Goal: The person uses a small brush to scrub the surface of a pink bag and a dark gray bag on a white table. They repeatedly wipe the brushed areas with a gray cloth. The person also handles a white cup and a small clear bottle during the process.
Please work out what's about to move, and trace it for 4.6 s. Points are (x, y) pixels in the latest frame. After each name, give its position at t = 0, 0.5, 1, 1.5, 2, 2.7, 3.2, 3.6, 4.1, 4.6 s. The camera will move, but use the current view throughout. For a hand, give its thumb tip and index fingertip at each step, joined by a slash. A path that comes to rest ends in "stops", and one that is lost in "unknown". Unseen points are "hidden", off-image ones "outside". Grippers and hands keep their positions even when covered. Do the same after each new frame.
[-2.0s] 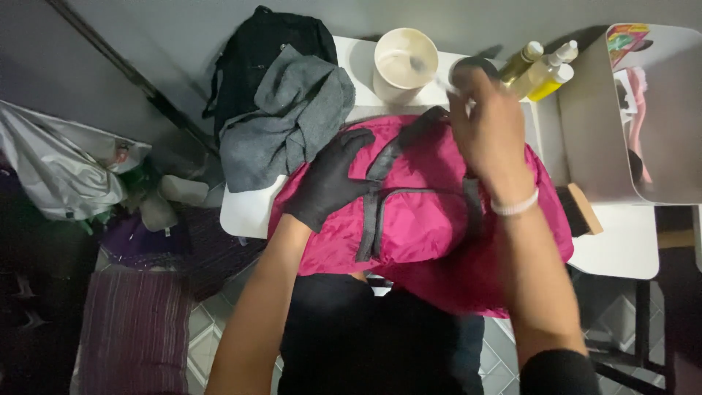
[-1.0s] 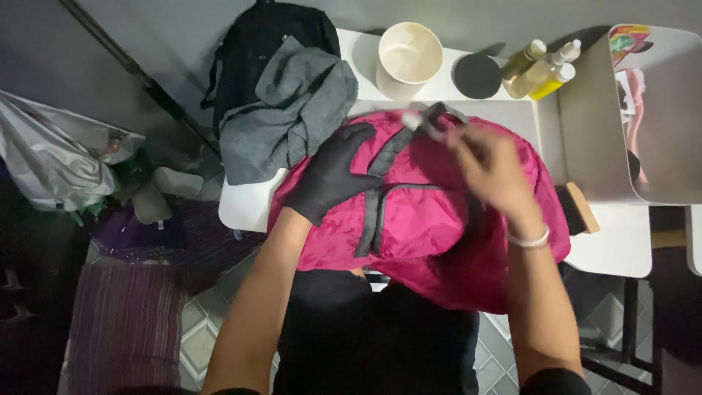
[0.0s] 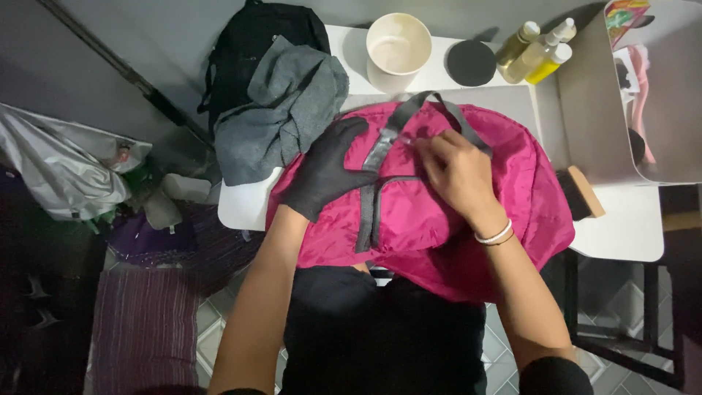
small clear toothbrush: (414, 143) (415, 149) (406, 157) (404, 154) (409, 153) (434, 148) (443, 153) (427, 168) (402, 177) (405, 173)
pink bag with gray straps: (421, 197) (422, 197) (421, 199) (421, 200) (423, 201) (426, 198) (436, 200) stops
left hand: (377, 182)/(367, 127) (377, 180)/(368, 127) (377, 179)/(367, 125) (378, 182)/(366, 126) (379, 181)/(369, 127) (381, 162)/(372, 150) (388, 165)/(388, 151) (378, 173)/(382, 156) (376, 168)/(387, 145) (366, 161)/(378, 135)
right hand: (416, 161)/(419, 160) (419, 167)/(422, 170) (417, 163)/(415, 162) (415, 155)/(417, 156) (421, 158)/(423, 157) (443, 161)/(441, 154) (449, 164)/(448, 156) (433, 176)/(432, 172) (418, 179)/(417, 182) (417, 178)/(417, 180)

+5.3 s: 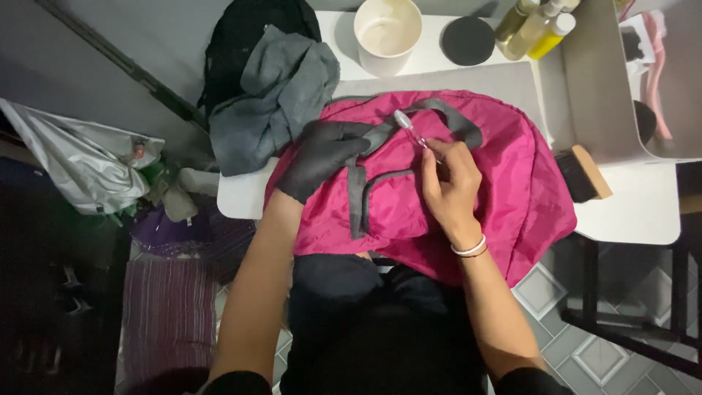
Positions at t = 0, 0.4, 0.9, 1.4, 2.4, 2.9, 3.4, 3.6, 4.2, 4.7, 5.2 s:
small clear toothbrush: (420, 139) (398, 157) (411, 141) (419, 141) (424, 144) (427, 143) (431, 149) (426, 158) (419, 167) (403, 177) (408, 170)
left hand: (368, 135)/(369, 118) (367, 125)/(373, 110) (369, 143)/(384, 127) (369, 163)/(378, 122) (380, 158)/(387, 121) (381, 154)/(393, 125) (378, 150)/(389, 134) (375, 141)/(388, 131) (387, 159)/(405, 142) (382, 164)/(406, 136) (384, 148)/(393, 134)
right hand: (428, 149)/(425, 144) (413, 165)/(411, 158) (417, 162)/(415, 166) (424, 158)/(424, 165) (426, 164)/(429, 173) (433, 161)/(435, 165) (440, 165)/(440, 159) (435, 170)/(437, 165) (428, 181)/(426, 176) (416, 186)/(418, 191) (419, 184)/(417, 182)

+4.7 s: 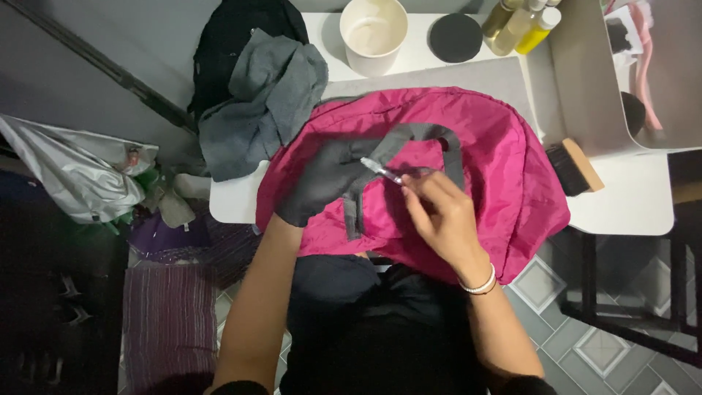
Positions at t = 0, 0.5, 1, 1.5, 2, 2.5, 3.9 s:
small clear toothbrush: (393, 177) (398, 170) (396, 174) (401, 168) (410, 163) (394, 171) (408, 42)
pink bag with gray straps: (414, 182) (412, 184) (410, 186) (412, 184) (412, 182) (411, 181) (399, 179)
left hand: (371, 165)/(395, 135) (373, 148)/(382, 134) (365, 153)/(377, 148) (378, 149)/(386, 131) (372, 146)/(384, 131) (375, 150)/(388, 129) (355, 137)/(369, 135)
right hand: (407, 185)/(409, 190) (409, 183)/(407, 181) (411, 185)/(410, 181) (412, 181)/(412, 175) (417, 179)/(417, 172) (411, 182)/(411, 180) (422, 47)/(419, 40)

